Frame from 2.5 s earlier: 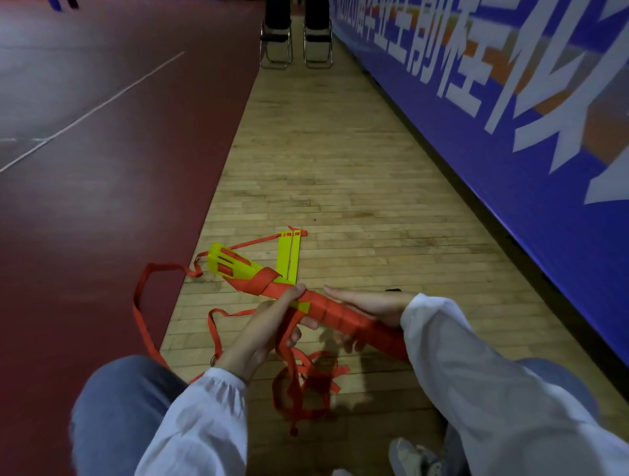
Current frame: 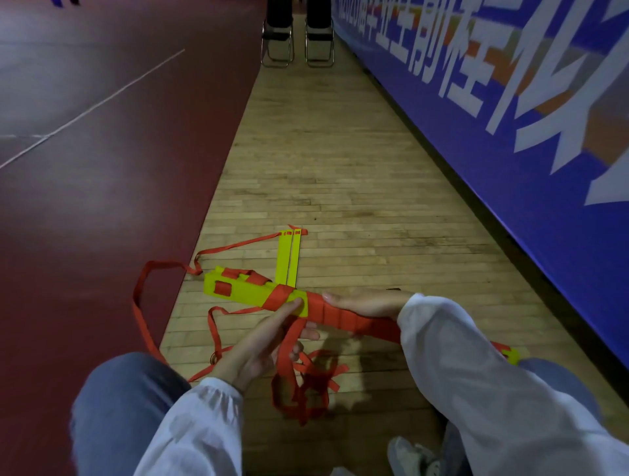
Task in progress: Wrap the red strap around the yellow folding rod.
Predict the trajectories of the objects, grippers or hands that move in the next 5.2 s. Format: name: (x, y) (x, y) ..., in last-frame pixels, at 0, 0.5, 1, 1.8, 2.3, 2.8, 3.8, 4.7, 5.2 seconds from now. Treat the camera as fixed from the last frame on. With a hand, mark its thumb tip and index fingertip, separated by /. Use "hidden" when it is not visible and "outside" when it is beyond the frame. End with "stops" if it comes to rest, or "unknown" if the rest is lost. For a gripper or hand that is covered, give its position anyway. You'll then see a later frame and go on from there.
yellow slat bundle with red strap: (356, 320) (353, 326) (350, 320) (385, 331) (391, 330) (387, 335) (373, 333) (365, 331) (363, 336)
left hand: (303, 300)/(318, 327) (300, 294)/(313, 322) (304, 293)/(316, 315) (255, 297)/(300, 310) (240, 317)/(297, 320) (280, 305)/(311, 330) (301, 306)/(305, 322) (290, 304)/(303, 326) (292, 299)/(303, 314)
right hand: (324, 314)/(317, 313) (313, 300)/(327, 325) (313, 301)/(326, 323) (311, 310)/(344, 337) (308, 312)/(337, 328) (312, 308)/(349, 328) (319, 297)/(323, 319) (314, 294)/(310, 319) (309, 305)/(321, 331)

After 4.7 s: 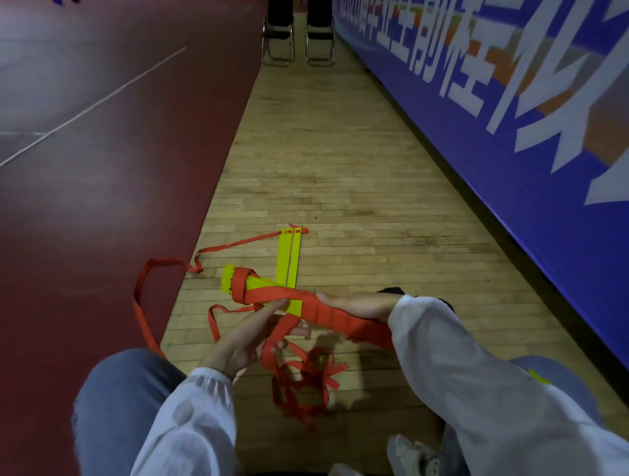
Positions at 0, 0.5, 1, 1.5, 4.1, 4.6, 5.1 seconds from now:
right hand: (315, 291)/(311, 316) (310, 302)/(321, 328) (309, 298)/(322, 332) (314, 295)/(332, 319) (305, 302)/(317, 322) (320, 303)/(328, 330) (322, 291)/(336, 321)

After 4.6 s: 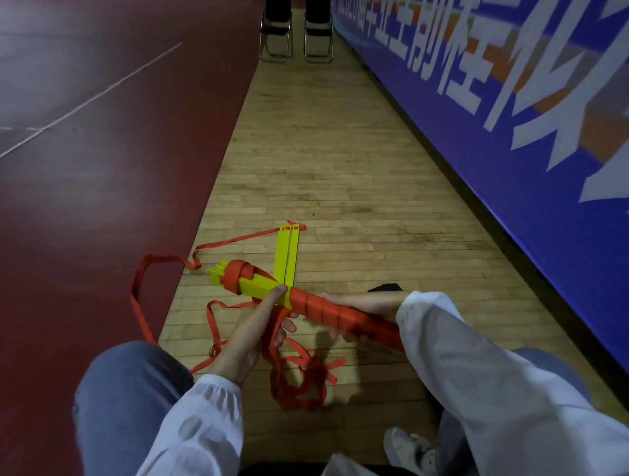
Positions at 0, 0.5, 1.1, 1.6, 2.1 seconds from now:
yellow slat bundle with red strap: (356, 322) (359, 310) (365, 318) (364, 321) (359, 323)
right hand: (319, 296)/(326, 323) (321, 284)/(334, 313) (321, 303)/(347, 318) (325, 282)/(335, 311) (327, 291)/(316, 316)

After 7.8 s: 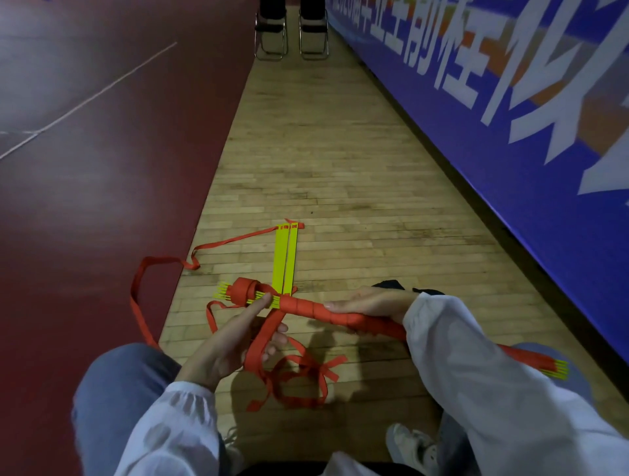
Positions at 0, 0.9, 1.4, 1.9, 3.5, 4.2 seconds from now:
left hand: (276, 295)/(290, 333) (271, 300)/(284, 313) (270, 299)/(287, 315) (267, 290)/(280, 322) (266, 289)/(284, 331) (267, 298)/(275, 311)

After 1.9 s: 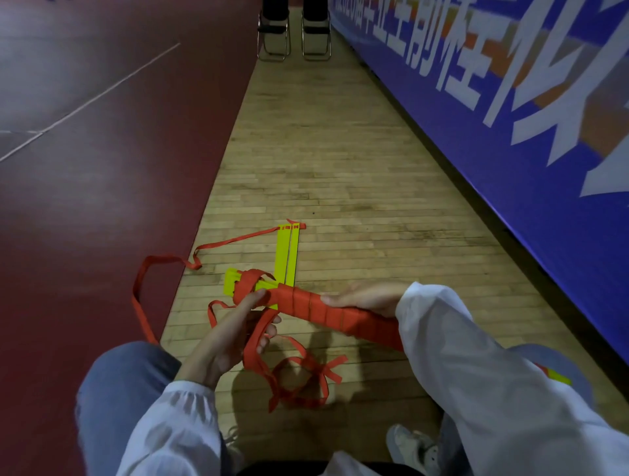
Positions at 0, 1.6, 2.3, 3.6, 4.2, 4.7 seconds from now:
left hand: (269, 290)/(282, 321) (268, 288)/(286, 330) (269, 297)/(277, 310) (246, 281)/(287, 316) (265, 287)/(283, 315) (264, 289)/(283, 313)
right hand: (316, 312)/(327, 313) (327, 306)/(342, 329) (327, 326)/(342, 327) (321, 314)/(329, 322) (324, 305)/(338, 335) (326, 309)/(336, 333)

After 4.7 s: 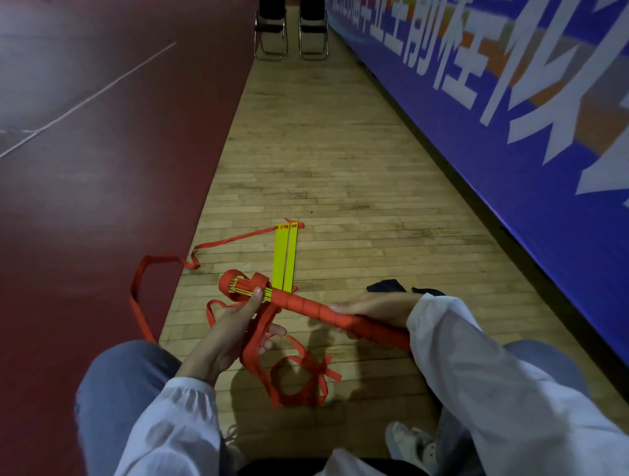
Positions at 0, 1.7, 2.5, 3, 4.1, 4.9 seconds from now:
yellow slat bundle with red strap: (371, 329) (370, 332) (368, 334) (366, 342) (368, 330) (364, 334)
left hand: (263, 287)/(282, 311) (278, 308)/(278, 323) (286, 297)/(286, 321) (285, 307)/(284, 326) (284, 301)/(282, 326) unknown
right hand: (325, 306)/(335, 331) (323, 298)/(319, 322) (317, 311)/(330, 330) (327, 313)/(328, 341) (322, 325)/(332, 318) (326, 321)/(335, 333)

